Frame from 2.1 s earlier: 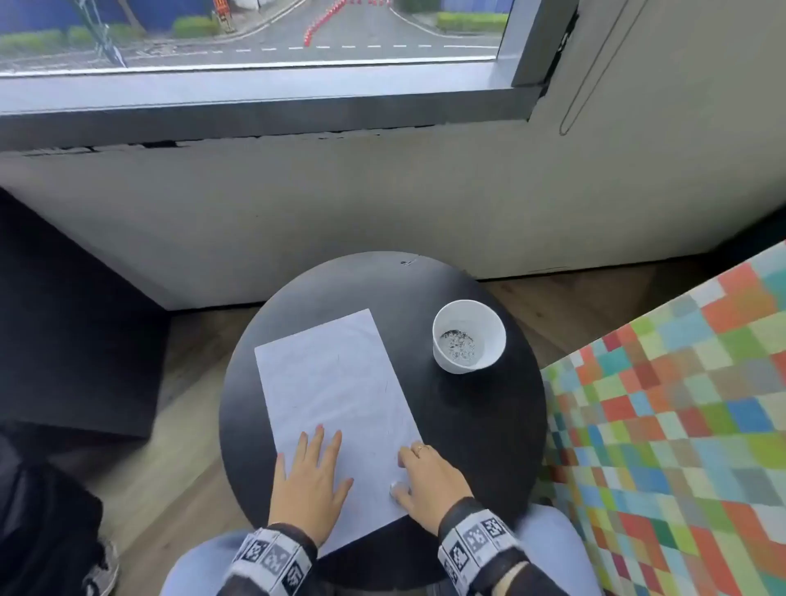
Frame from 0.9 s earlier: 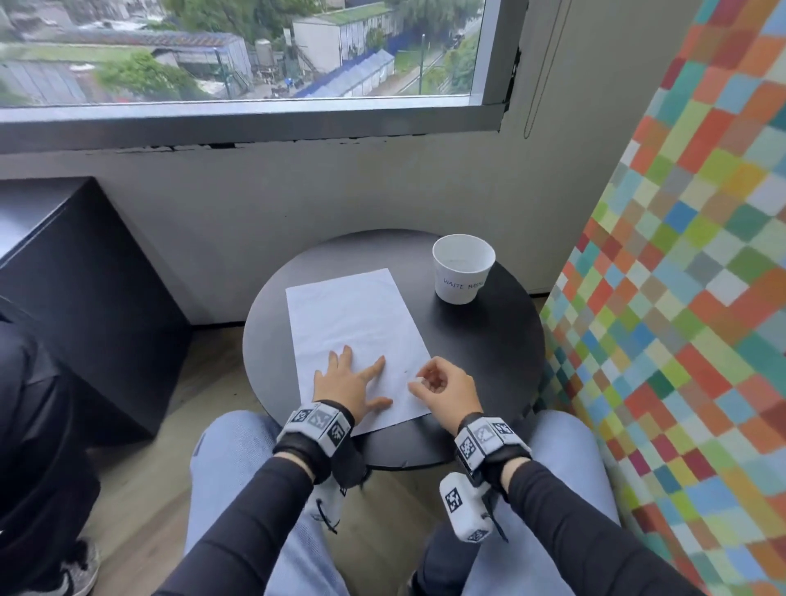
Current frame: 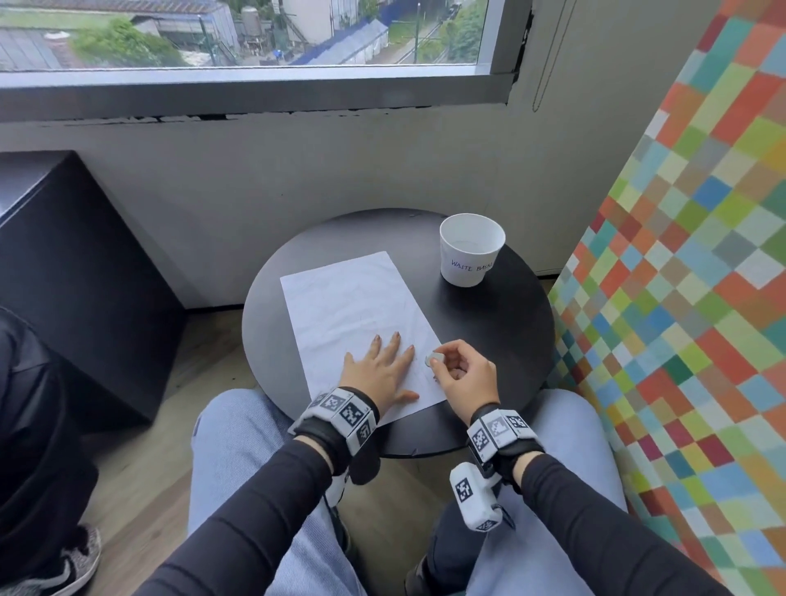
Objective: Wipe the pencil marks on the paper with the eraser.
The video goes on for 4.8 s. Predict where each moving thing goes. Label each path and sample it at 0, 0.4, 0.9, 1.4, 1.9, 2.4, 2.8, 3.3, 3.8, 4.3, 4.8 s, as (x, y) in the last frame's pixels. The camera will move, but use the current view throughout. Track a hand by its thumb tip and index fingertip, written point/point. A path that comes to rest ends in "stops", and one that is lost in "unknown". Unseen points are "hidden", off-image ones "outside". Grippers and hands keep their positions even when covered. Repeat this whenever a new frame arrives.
small white eraser: (435, 359) (436, 359) (398, 369) (398, 387) (395, 392) (401, 386) (415, 382) (435, 388) (440, 383) (449, 372) (478, 374)
white paper sheet with pencil marks: (364, 334) (364, 334) (364, 333) (365, 331) (364, 332) (364, 332) (363, 331) (385, 331) (385, 332) (385, 332) (392, 338)
left hand: (418, 390)/(409, 342) (408, 384)/(402, 341) (384, 407)/(383, 342) (367, 421)/(387, 345) (375, 427)/(395, 343) (380, 428)/(399, 340) (405, 422)/(414, 340) (416, 415)/(433, 346) (413, 420)/(437, 343) (425, 424)/(447, 349) (448, 424)/(464, 357)
right hand: (432, 358)/(437, 359) (433, 357)/(437, 359) (395, 369)/(402, 367) (395, 391)/(401, 390) (393, 395)/(396, 396) (398, 391)/(402, 388) (413, 383)/(417, 382) (430, 389)/(435, 390) (435, 388)/(438, 389) (447, 375)/(452, 376) (474, 373)/(475, 370)

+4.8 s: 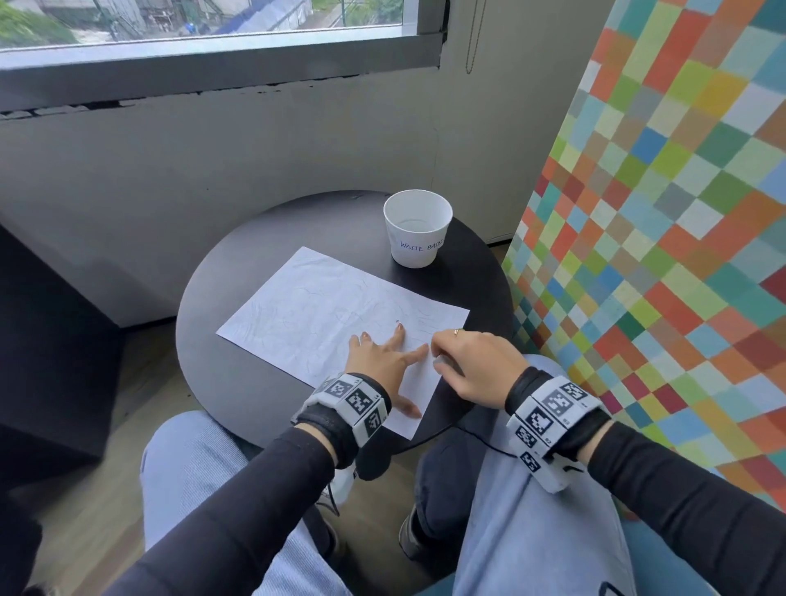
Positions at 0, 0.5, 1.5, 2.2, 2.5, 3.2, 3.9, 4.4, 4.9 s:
small white eraser: (440, 360) (425, 380) (422, 391) (431, 381) (430, 381) (430, 374) (427, 392) (423, 393) (425, 379)
left hand: (417, 415)/(425, 343) (416, 417)/(426, 339) (412, 423)/(427, 342) (414, 423)/(426, 342) (413, 422)/(426, 341) (413, 422)/(426, 340) (414, 421)/(426, 340) (415, 422)/(426, 340) (401, 422)/(421, 343)
right hand: (436, 361)/(437, 356) (423, 382)/(427, 376) (421, 394)/(425, 388) (429, 384)/(434, 377) (428, 383)/(435, 378) (424, 386)/(434, 381) (423, 395)/(435, 391) (420, 397)/(428, 391) (421, 381)/(432, 379)

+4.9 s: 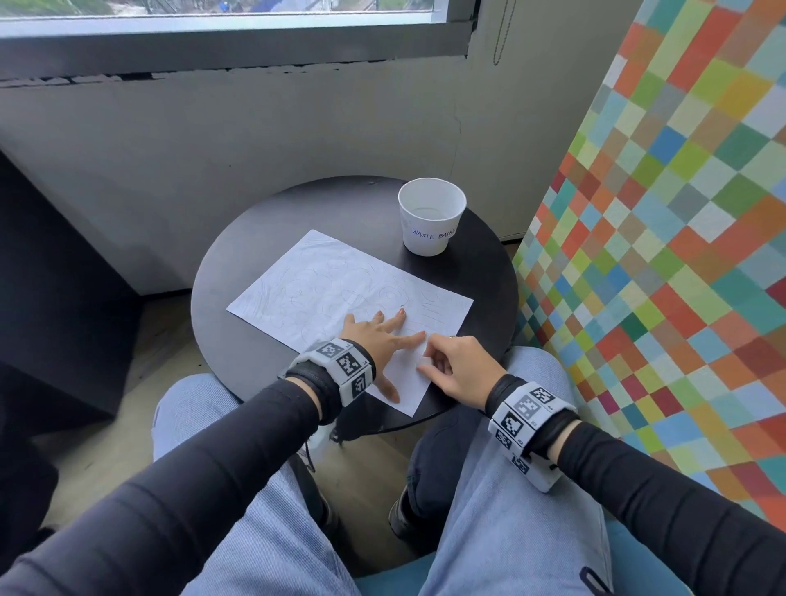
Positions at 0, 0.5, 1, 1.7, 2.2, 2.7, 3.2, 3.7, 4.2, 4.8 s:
small white eraser: (425, 362) (419, 365) (422, 361) (416, 381) (424, 372) (431, 364) (432, 362) (423, 386) (418, 385) (418, 381)
right hand: (421, 364)/(431, 363) (414, 375)/(422, 373) (417, 366)/(427, 365) (414, 377)/(424, 375) (422, 374)/(433, 373) (425, 375)/(434, 374) (428, 368)/(433, 368) (423, 375)/(427, 373) (414, 385)/(414, 382) (412, 386)/(412, 380)

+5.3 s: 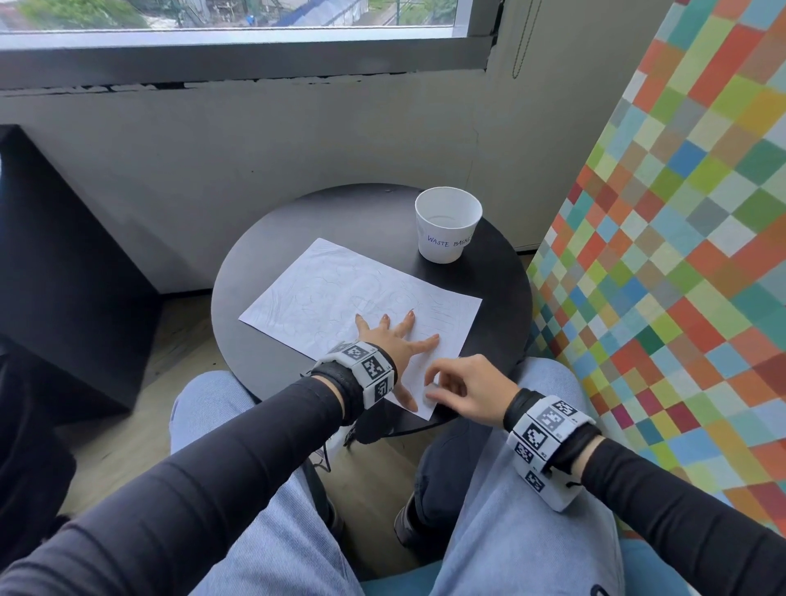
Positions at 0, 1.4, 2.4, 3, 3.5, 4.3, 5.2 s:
left hand: (413, 411)/(437, 332) (412, 412)/(436, 332) (398, 401)/(437, 330) stops

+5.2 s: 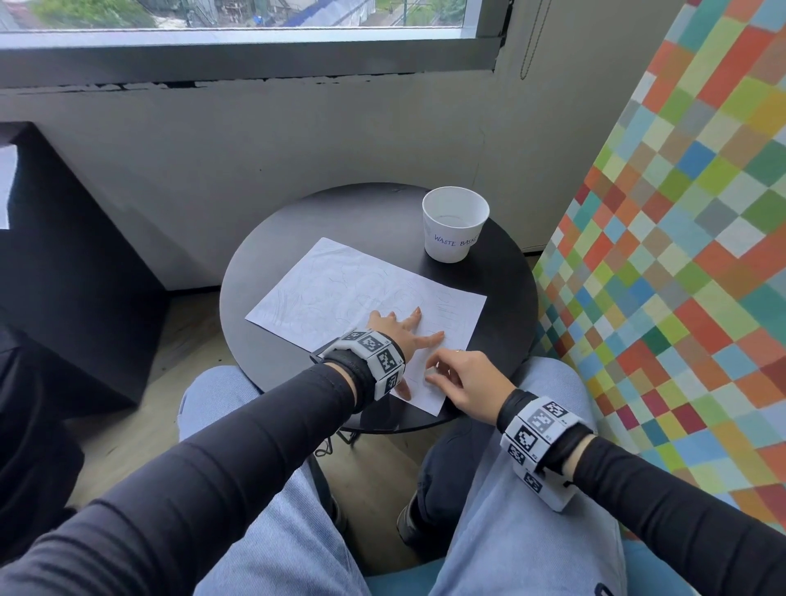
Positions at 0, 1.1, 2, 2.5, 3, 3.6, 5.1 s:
small white eraser: (431, 372) (428, 371) (423, 379) (434, 363) (438, 363) (441, 362) (441, 388)
left hand: (404, 397)/(443, 328) (404, 399)/(437, 326) (405, 399)/(437, 325) (406, 397)/(438, 325) (407, 399)/(438, 324) (408, 399)/(438, 325) (418, 406)/(446, 328)
right hand: (425, 382)/(428, 380) (423, 376)/(425, 370) (422, 380)/(423, 375) (429, 367)/(433, 364) (432, 370)/(435, 367) (436, 370)/(439, 366) (438, 391)/(438, 387)

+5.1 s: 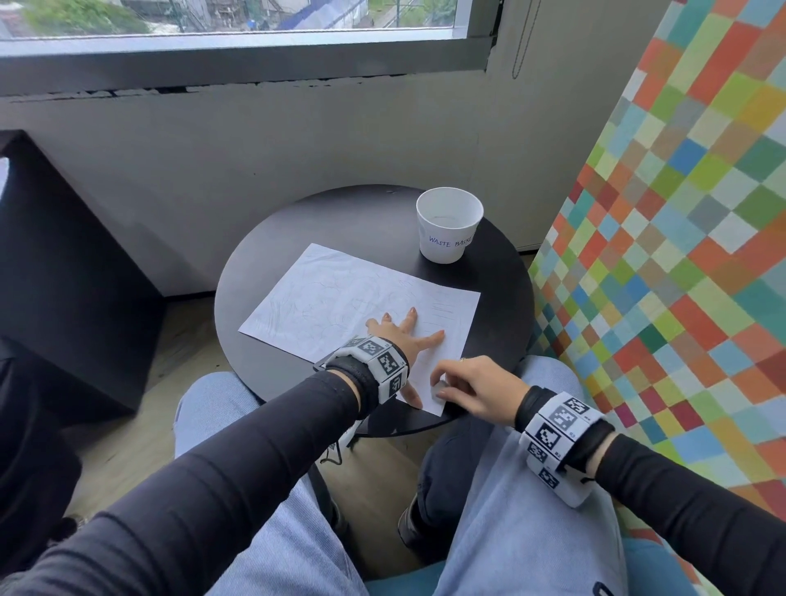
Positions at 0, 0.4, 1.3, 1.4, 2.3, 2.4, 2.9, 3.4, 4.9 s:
small white eraser: (438, 390) (434, 369) (415, 386) (421, 375) (422, 368) (411, 390) (420, 371) (429, 363) (445, 356)
left hand: (415, 408)/(442, 329) (395, 394)/(435, 332) (394, 391)/(436, 331) (395, 392)/(437, 332) (396, 391)/(437, 331) (396, 391)/(438, 331) (397, 392)/(437, 331) (397, 394)/(436, 332) (414, 394)/(436, 325)
right hand: (435, 393)/(435, 389) (432, 371)/(437, 366) (416, 383)/(417, 378) (419, 376)/(421, 370) (416, 378)/(418, 373) (413, 387)/(415, 382) (416, 381)/(417, 374) (423, 368)/(427, 362) (442, 360)/(444, 354)

